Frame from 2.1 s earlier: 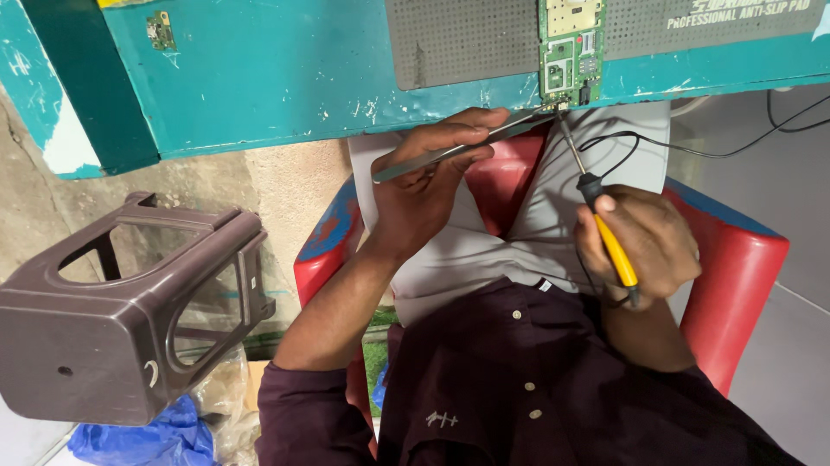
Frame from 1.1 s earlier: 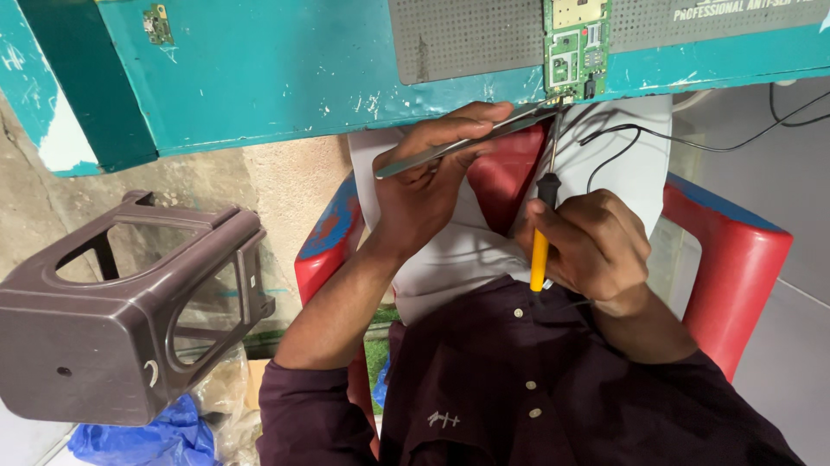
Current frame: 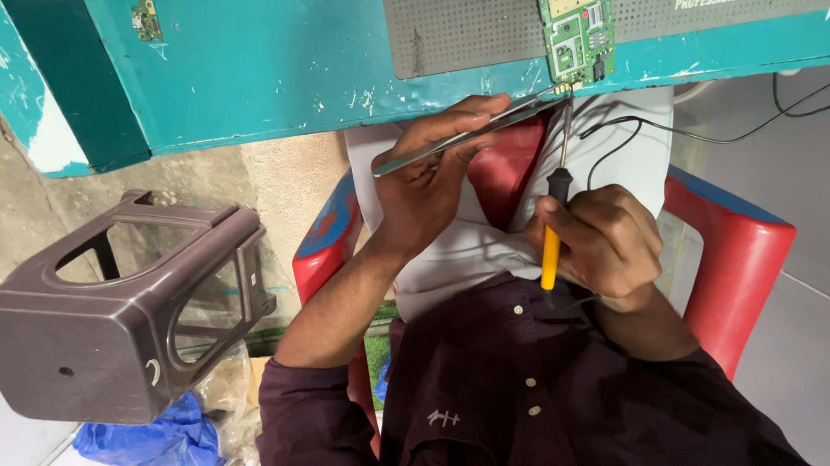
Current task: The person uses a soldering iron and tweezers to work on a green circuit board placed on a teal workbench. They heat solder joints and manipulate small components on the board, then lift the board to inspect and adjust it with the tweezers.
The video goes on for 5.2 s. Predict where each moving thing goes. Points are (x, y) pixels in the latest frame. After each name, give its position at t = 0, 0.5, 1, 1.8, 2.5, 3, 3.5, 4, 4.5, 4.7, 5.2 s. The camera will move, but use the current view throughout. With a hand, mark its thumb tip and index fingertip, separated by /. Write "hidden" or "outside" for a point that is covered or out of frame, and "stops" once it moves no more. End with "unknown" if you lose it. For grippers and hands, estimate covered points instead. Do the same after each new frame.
yellow-handled soldering iron: (558, 193) (564, 193) (573, 194) (680, 155) (715, 43) (707, 32) (715, 23) stops
right hand: (539, 196)/(548, 200) (549, 195)/(559, 199) (559, 194)/(568, 200) (690, 161)/(711, 149) (782, 23)/(743, 43) (758, 9)/(723, 42) (770, 5)/(736, 30) (766, 1)/(736, 29) stops

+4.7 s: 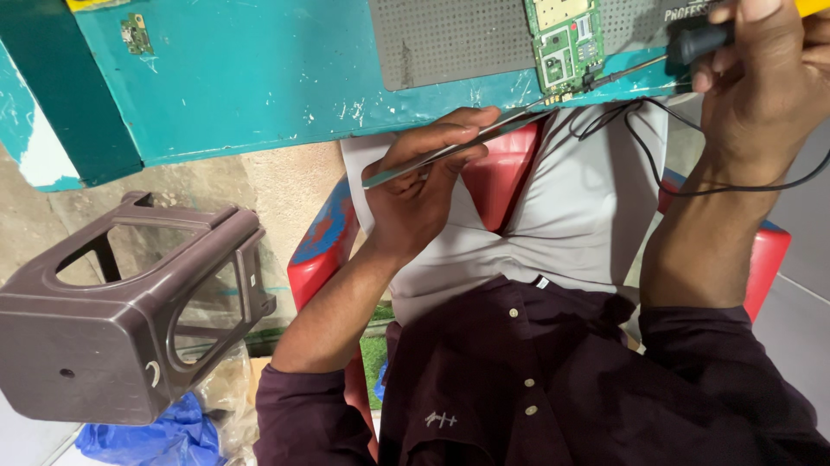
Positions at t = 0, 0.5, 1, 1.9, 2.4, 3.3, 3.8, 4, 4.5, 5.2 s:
yellow-handled soldering iron: (708, 39) (707, 39) (707, 39) (714, 48) (704, 49) (701, 49) stops
right hand: (763, 8)/(730, 32) (759, 8)/(729, 36) (757, 4)/(725, 35) (770, 24)/(737, 47) (756, 16)/(725, 43) (753, 18)/(728, 42) (756, 16)/(734, 41) (757, 18)/(733, 43) (758, 22)/(733, 46) (749, 24)/(735, 41)

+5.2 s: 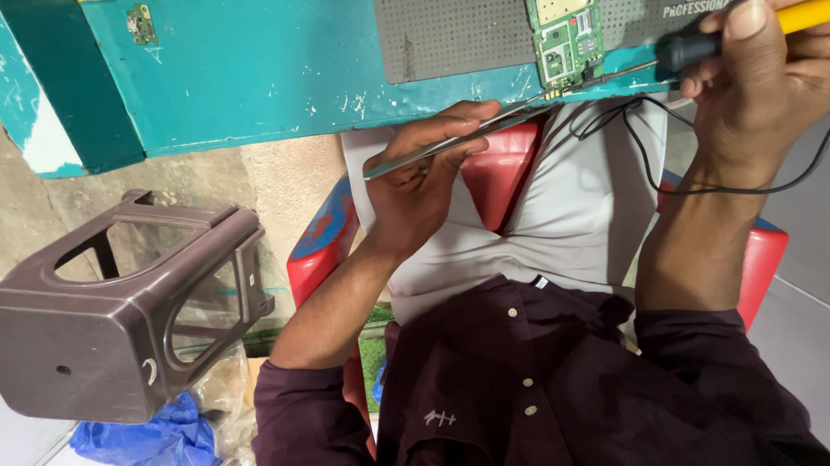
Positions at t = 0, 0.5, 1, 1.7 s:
yellow-handled soldering iron: (696, 49) (700, 50) (755, 17) (782, 5)
metal tweezers: (455, 138) (455, 138) (439, 141) outside
left hand: (467, 146)/(468, 124) (467, 147)/(468, 125) (459, 148)/(451, 127) outside
right hand: (750, 21)/(736, 39) (759, 25)/(740, 42) (809, 27)/(758, 36) (757, 31)/(809, 4)

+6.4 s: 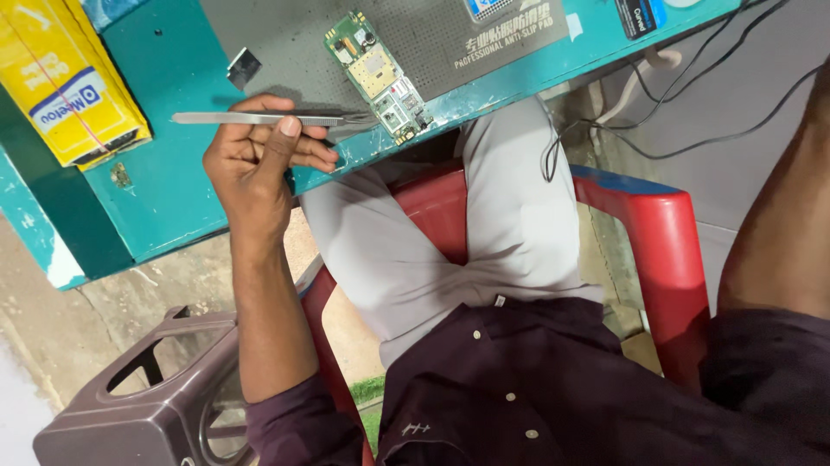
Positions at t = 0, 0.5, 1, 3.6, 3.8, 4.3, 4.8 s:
metal tweezers: (272, 119) (275, 120) (278, 121) (317, 138) (488, 211) (606, 145) (613, 129)
long green circuit board: (377, 79) (377, 79) (377, 79) (377, 79) (377, 79) (386, 82) (394, 76)
left hand: (290, 118)/(287, 102) (293, 120)/(290, 103) (293, 121)/(290, 104) (342, 144)/(347, 128) (451, 221)/(472, 203) (379, 100)/(396, 50) (376, 76)/(363, 46)

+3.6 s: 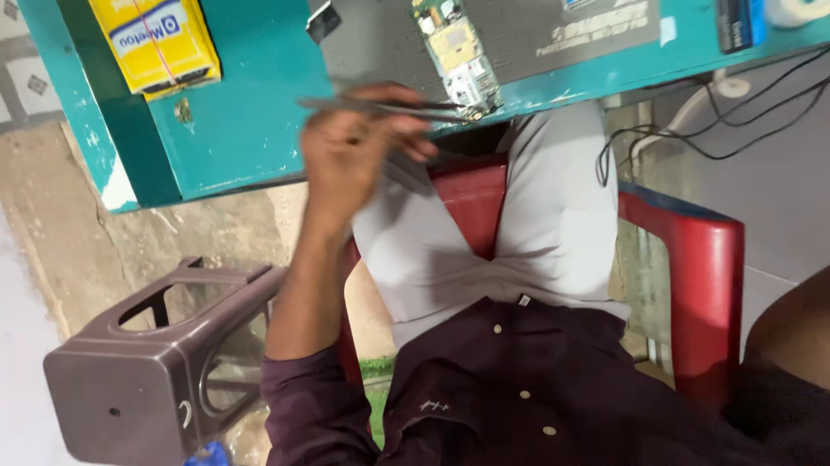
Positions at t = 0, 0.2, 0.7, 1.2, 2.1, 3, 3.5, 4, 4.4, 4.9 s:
metal tweezers: (385, 107) (546, 208) (677, 162) (680, 148) (570, 131) (489, 152) (487, 152) (572, 140) (600, 143) (631, 157)
long green circuit board: (456, 52) (456, 52) (462, 63) (469, 59) (448, 152) (442, 146) (442, 145) (447, 149) (441, 158) (438, 164)
left hand: (408, 118)/(417, 103) (504, 213)/(535, 196) (454, 80)/(486, 30) (454, 56)/(449, 23) (437, 129)/(445, 122) (433, 121)/(439, 128) (432, 118)/(422, 152) (433, 124)/(444, 119) (429, 128)/(449, 118) (427, 133)/(451, 126)
right hand: (711, 123)/(747, 77) (568, 217)/(576, 176) (618, 179)/(642, 147) (637, 153)/(673, 133) (526, 140)/(543, 112) (467, 129)/(476, 131) (468, 129)/(476, 136) (535, 130)/(543, 115) (564, 151)/(583, 123) (599, 168)/(606, 139)

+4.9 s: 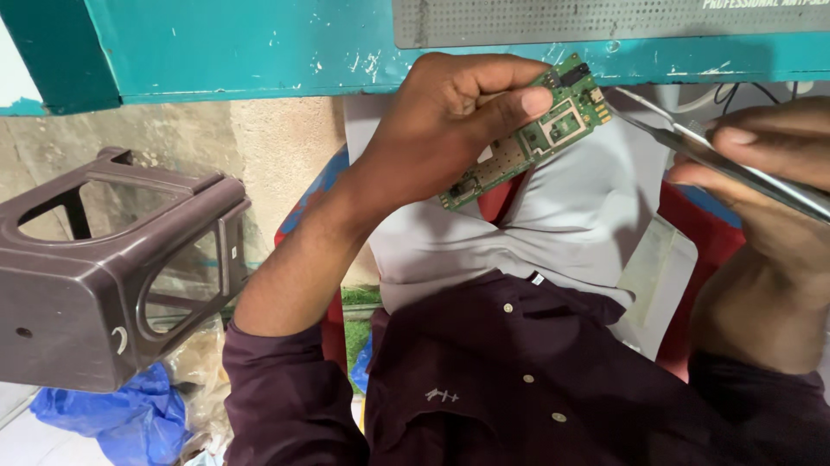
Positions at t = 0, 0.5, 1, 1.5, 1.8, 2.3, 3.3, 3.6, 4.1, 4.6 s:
metal tweezers: (739, 168) (712, 196) (676, 205) (676, 201) (724, 175) (725, 161) (738, 132) (774, 179) (792, 166) (798, 163)
long green circuit board: (525, 137) (523, 142) (517, 142) (518, 143) (519, 145) (518, 148) (522, 144) (520, 134) (528, 171) (527, 172)
left hand: (545, 101)/(565, 91) (547, 101)/(558, 102) (540, 101)/(560, 110) (546, 94)/(557, 109) (545, 101)/(541, 116) (550, 108)/(536, 115) (551, 99)/(547, 106) (528, 88)/(544, 102) (560, 137)/(574, 149) (564, 137)/(553, 171)
right hand: (691, 170)/(715, 138) (661, 175)/(675, 150) (622, 166)/(650, 159) (629, 169)/(653, 157) (645, 163)/(679, 131) (646, 143)/(674, 128) (687, 125)/(691, 114) (731, 186)/(748, 162) (812, 196)/(784, 175) (817, 183)/(779, 158)

